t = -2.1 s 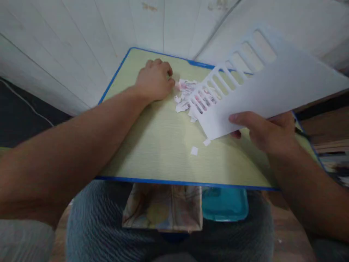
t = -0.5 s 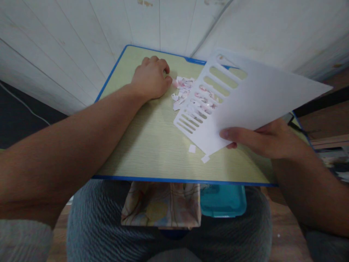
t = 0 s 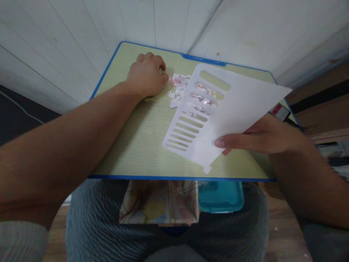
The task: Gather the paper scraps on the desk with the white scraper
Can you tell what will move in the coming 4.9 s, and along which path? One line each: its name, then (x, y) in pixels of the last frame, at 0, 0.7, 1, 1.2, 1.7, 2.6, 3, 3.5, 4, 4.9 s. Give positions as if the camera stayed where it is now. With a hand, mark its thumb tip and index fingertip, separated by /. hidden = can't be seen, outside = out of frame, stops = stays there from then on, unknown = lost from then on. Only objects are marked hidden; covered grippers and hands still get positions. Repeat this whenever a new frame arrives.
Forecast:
white slotted plastic scraper: (218, 113) (240, 72) (250, 114) (244, 119) (272, 149) (261, 103) (261, 102) (258, 102) (256, 109) (247, 119)
small white paper scrap: (189, 146) (189, 146) (190, 145) (190, 145) (217, 163) hidden hidden hidden hidden hidden
left hand: (167, 76)/(167, 74) (169, 77)/(167, 71) (162, 75)/(163, 70) (152, 86)/(151, 76) (141, 112)/(139, 102) (136, 115)/(133, 102) (137, 116)/(134, 104) stops
right hand: (211, 151)/(226, 150) (212, 112)/(222, 122) (221, 132)/(219, 145) (218, 136)/(216, 144) (250, 158)/(252, 160) (241, 107)/(237, 105) (238, 106)/(238, 104) (238, 106)/(239, 104) (238, 110)/(238, 107) (247, 114)/(244, 111)

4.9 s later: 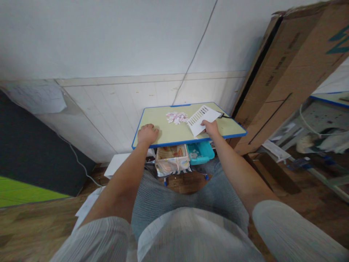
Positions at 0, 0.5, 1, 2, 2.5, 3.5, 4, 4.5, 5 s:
white slotted plastic scraper: (203, 119) (211, 112) (208, 112) (214, 110) (222, 108) (208, 109) (201, 112) (219, 96) (207, 109)
right hand: (200, 117)/(201, 117) (202, 115)/(204, 116) (199, 116)/(202, 116) (202, 114)/(205, 114) (209, 111)/(212, 111) (202, 117)/(204, 115) (205, 109)/(206, 109) (211, 102)/(215, 100) (206, 116)/(209, 113)

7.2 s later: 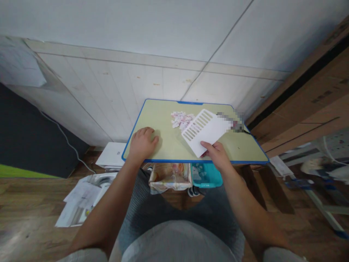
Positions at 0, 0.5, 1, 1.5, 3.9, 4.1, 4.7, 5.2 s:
white slotted plastic scraper: (204, 132) (220, 128) (218, 125) (219, 125) (194, 121) (204, 105) (200, 118) (204, 114)
left hand: (155, 137)/(154, 133) (156, 139)/(156, 134) (157, 137)/(155, 132) (158, 135)/(155, 131) (166, 113)/(168, 111) stops
right hand: (199, 142)/(198, 146) (206, 132)/(208, 135) (207, 129)/(206, 136) (204, 127)/(204, 131) (187, 134)/(192, 139) (191, 118)/(196, 128) (189, 132)/(195, 138) (193, 127)/(199, 135)

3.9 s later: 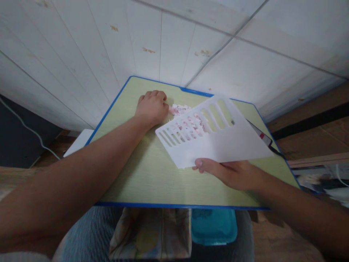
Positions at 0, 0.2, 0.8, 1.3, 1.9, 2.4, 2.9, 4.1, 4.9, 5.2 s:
white slotted plastic scraper: (213, 135) (245, 106) (221, 127) (230, 120) (231, 118) (229, 122) (227, 124) (220, 128) (209, 144) (203, 164)
small white paper scrap: hidden (183, 166) (183, 166) (183, 166) (183, 166) (183, 166) (183, 166) (183, 166) (196, 193) (211, 208)
small white paper scrap: hidden hidden (182, 148) (183, 151) (183, 151) (183, 151) (180, 155) (179, 154) (194, 190) (208, 207)
right hand: (196, 159)/(203, 167) (211, 129)/(214, 147) (198, 149)/(206, 157) (205, 139)/(213, 154) (206, 138)/(214, 152) (204, 143)/(211, 156) (203, 147)/(204, 159) (199, 153)/(204, 165) (203, 174)/(210, 178) (211, 189)/(217, 190)

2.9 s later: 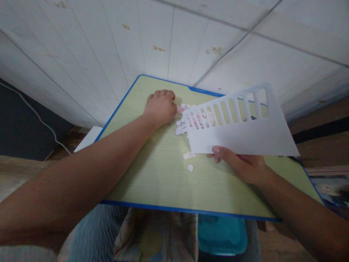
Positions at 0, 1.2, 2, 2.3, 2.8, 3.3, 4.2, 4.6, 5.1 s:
white slotted plastic scraper: (240, 125) (232, 129) (220, 145) (213, 166) (214, 154) (217, 140) (239, 119) (214, 147) (211, 166)
small white paper scrap: (190, 167) (190, 167) (205, 198) (221, 215) (220, 212) hidden hidden hidden hidden
small white paper scrap: (187, 156) (187, 154) (202, 193) (217, 214) hidden hidden hidden hidden hidden
small pinkish paper scrap: hidden hidden hidden hidden hidden hidden (198, 155) (206, 197) (219, 216)
left hand: (170, 105)/(175, 101) (171, 104)/(176, 100) (172, 103)/(175, 100) (171, 103)/(177, 100) (172, 103)/(176, 99) (172, 103)/(178, 100) (174, 104)/(175, 100) (179, 105)/(179, 97) (177, 105)/(178, 96)
right hand: (212, 149)/(213, 161) (207, 155)/(212, 167) (212, 177)/(220, 183) (221, 194)/(228, 196) (219, 188)/(224, 188) (217, 170)/(222, 172) (214, 144)/(221, 155) (214, 177)/(219, 179) (222, 192)/(225, 197)

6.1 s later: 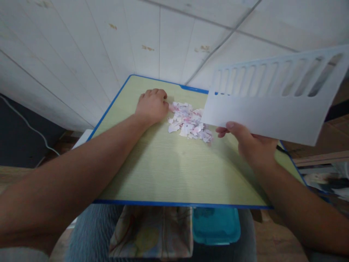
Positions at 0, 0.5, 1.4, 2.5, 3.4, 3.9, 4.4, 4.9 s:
white slotted plastic scraper: (270, 98) (229, 114) (229, 116) (225, 123) (206, 141) (226, 117) (201, 152) (225, 121)
left hand: (163, 103)/(168, 100) (163, 103)/(168, 99) (163, 103)/(168, 99) (163, 103)/(168, 99) (174, 104)/(170, 97) (174, 103)/(169, 98) (164, 102)/(167, 99) (164, 104)/(168, 99)
right hand: (223, 123)/(223, 135) (204, 132)/(214, 150) (206, 140)/(216, 153) (206, 150)/(214, 160) (201, 169)/(207, 177) (201, 145)/(208, 158) (195, 183)/(203, 199) (202, 142)/(206, 157)

